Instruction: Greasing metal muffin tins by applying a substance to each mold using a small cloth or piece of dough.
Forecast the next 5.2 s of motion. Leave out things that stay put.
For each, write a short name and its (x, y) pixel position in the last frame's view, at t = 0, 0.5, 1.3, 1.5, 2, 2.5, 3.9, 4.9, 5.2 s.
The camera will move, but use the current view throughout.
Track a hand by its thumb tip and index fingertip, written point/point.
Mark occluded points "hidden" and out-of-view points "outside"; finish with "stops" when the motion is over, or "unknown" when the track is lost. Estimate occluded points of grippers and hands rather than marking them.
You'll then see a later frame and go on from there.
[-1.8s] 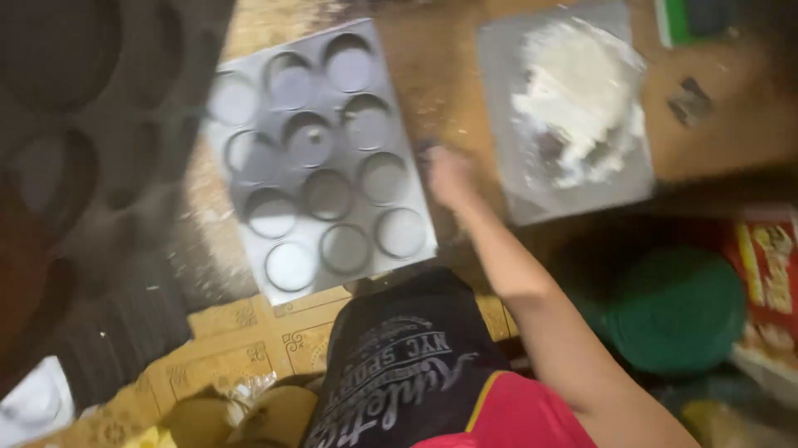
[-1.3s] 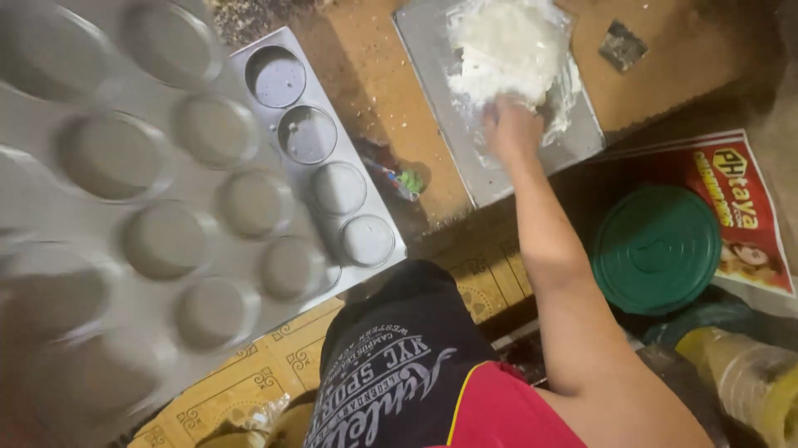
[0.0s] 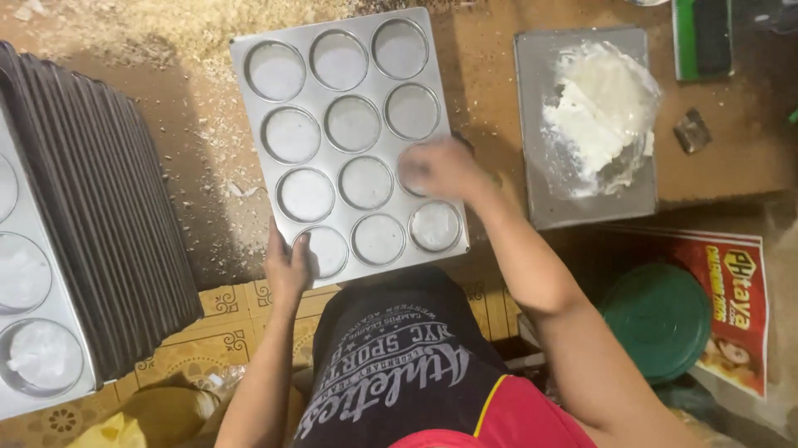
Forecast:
twelve-cup metal muffin tin: (352, 149) (355, 159) (360, 150) (362, 153) (341, 149) (353, 149) (355, 146) outside outside
small dark greasing wad: (411, 171) (402, 45) (266, 103) (275, 133) (468, 100) (385, 182) (368, 232) (339, 219) (502, 171)
left hand: (304, 238)/(271, 219) (300, 239)/(274, 217) (298, 238)/(270, 216) (299, 236)/(270, 214) (293, 251)/(266, 231) (299, 277)/(279, 251) (301, 273)/(286, 256) outside unknown
right hand: (411, 165)/(403, 153) (396, 53)/(392, 42) (266, 125)/(267, 118) (272, 147)/(272, 138) (457, 110)/(470, 94) (392, 190)/(390, 174) (368, 243)/(357, 222) (336, 236)/(335, 214) (495, 172)/(506, 162)

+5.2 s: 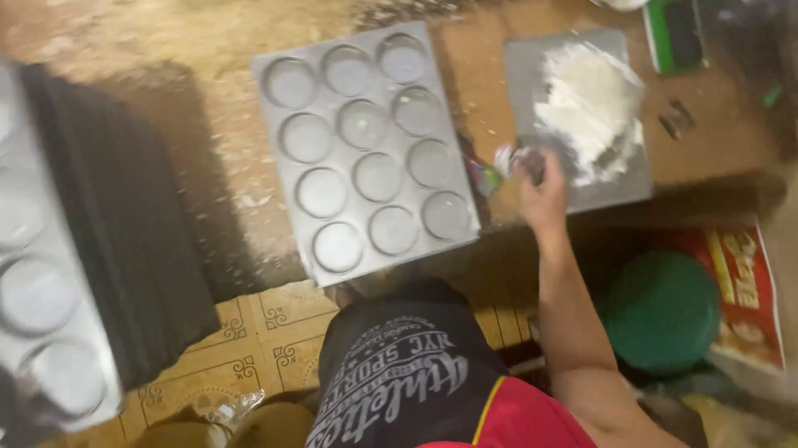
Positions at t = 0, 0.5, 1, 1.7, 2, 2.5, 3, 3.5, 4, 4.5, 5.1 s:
twelve-cup metal muffin tin: (25, 251) (41, 284) stops
small dark greasing wad: (519, 162) (577, 146) stops
multicolored wiping rag: (481, 174) (481, 174) (434, 176) (301, 234) (395, 193) (287, 172) (287, 162) (363, 149) (368, 138) (356, 157) (319, 90)
right hand: (515, 162)/(523, 152) (505, 154)/(519, 141) (437, 195)/(437, 187) (300, 260)/(309, 251) (394, 224)/(403, 222) (301, 189)/(298, 183) (310, 177)/(312, 176) (361, 158)/(366, 152) (374, 151)/(375, 153) (375, 162)/(379, 162) (328, 116)/(322, 104)

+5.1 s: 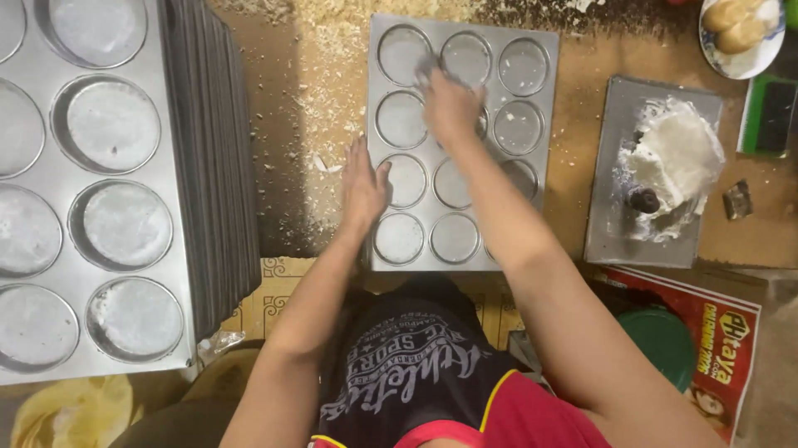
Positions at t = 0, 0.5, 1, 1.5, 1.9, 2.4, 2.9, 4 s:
twelve-cup metal muffin tin: (459, 149) (460, 147) (464, 148) (460, 159) (471, 154) (478, 156) (459, 160) (462, 155)
multicolored wiping rag: (431, 72) (377, 85) (415, 74) (477, 93) (499, 86) (544, 147) (480, 73) (531, 90)
left hand: (386, 165)/(361, 139) (390, 164)/(361, 143) (390, 163)/(366, 141) (392, 166)/(367, 142) (403, 168)/(379, 142) (407, 166)/(387, 139) (388, 165)/(367, 141) (390, 164)/(368, 139)
right hand: (429, 101)/(426, 87) (394, 108)/(376, 102) (437, 106)/(426, 99) (490, 117)/(474, 105) (508, 114)/(495, 112) (558, 153)/(554, 151) (494, 76)/(493, 69) (536, 107)/(537, 106)

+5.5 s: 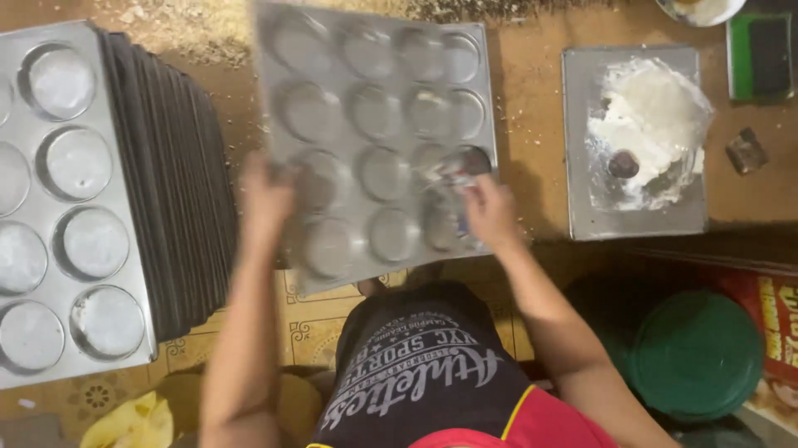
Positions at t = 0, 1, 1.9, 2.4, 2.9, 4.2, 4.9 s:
twelve-cup metal muffin tin: (368, 143) hidden (407, 147) (410, 142) (409, 153) (409, 155) (399, 145)
small dark greasing wad: (622, 164) (640, 156) (557, 196) (490, 176) (461, 130) (339, 139) (547, 108)
multicolored wiping rag: (456, 174) (519, 185) stops
right hand: (465, 190)/(465, 189) (607, 168)/(627, 154) (554, 202)/(561, 194) (476, 203)/(471, 188) (462, 135)/(459, 124) (338, 135)/(345, 124) (536, 118)/(547, 109)

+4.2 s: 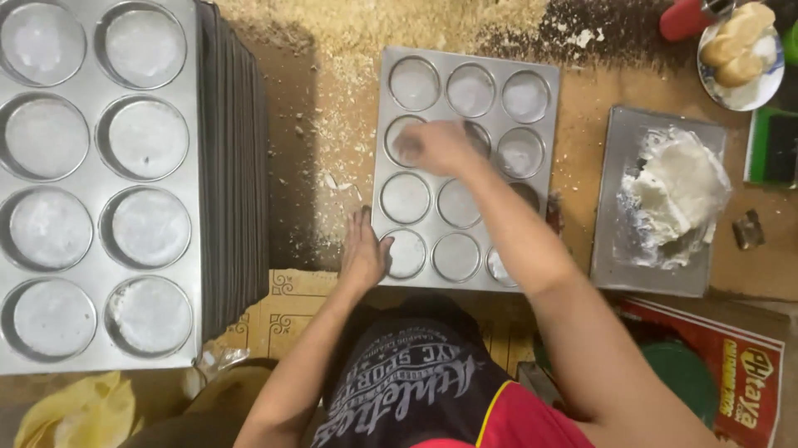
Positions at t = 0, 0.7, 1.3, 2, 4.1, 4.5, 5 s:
twelve-cup metal muffin tin: (464, 172) (456, 159) (458, 163) (464, 165) hidden (149, 271) (149, 271)
twelve-cup metal muffin tin: (437, 153) (437, 153) (437, 153) (437, 153) (437, 153) (428, 166) (457, 163)
small dark greasing wad: (407, 146) (610, 155) (472, 184) (392, 261) (658, 211) (650, 218) (650, 218)
left hand: (393, 235)/(368, 206) (386, 245)/(368, 218) (383, 268)/(370, 233) (380, 271)/(371, 231) (273, 157)/(260, 125) (399, 246)/(384, 245) (386, 253)/(377, 256)
right hand: (405, 141)/(412, 130) (599, 161)/(609, 155) (466, 198)/(464, 186) (397, 273)/(389, 254) (646, 214)/(659, 215) (546, 227)/(547, 219) (540, 217)/(546, 210)

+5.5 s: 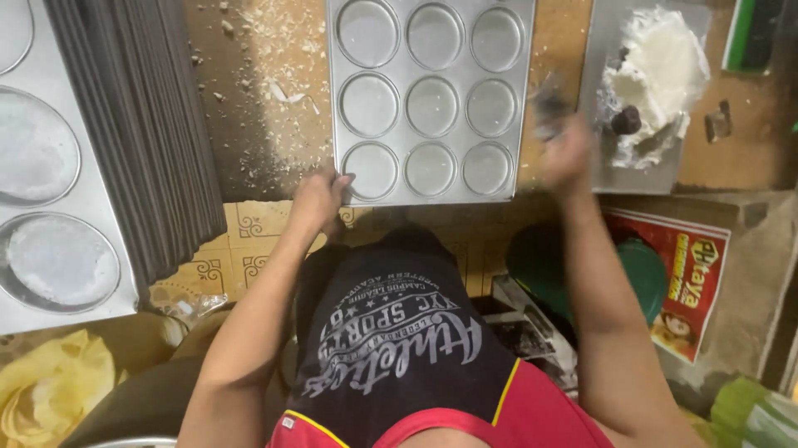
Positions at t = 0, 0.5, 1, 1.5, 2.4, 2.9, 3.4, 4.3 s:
multicolored wiping rag: (549, 109) (394, 122) (344, 153) (389, 138) (408, 179) (398, 183) (390, 146) (403, 170)
left hand: (352, 180)/(342, 188) (345, 183)/(341, 184) (354, 198)/(347, 198) (343, 195)/(332, 171) (352, 160)/(336, 149) (340, 134)/(333, 134) (343, 131)/(334, 133) (342, 130)/(333, 122)
right hand: (556, 136)/(551, 126) (403, 148)/(401, 135) (350, 179)/(344, 176) (388, 163)/(382, 152) (400, 208)/(399, 198) (396, 205)/(391, 200) (374, 165)/(372, 158) (396, 190)/(401, 186)

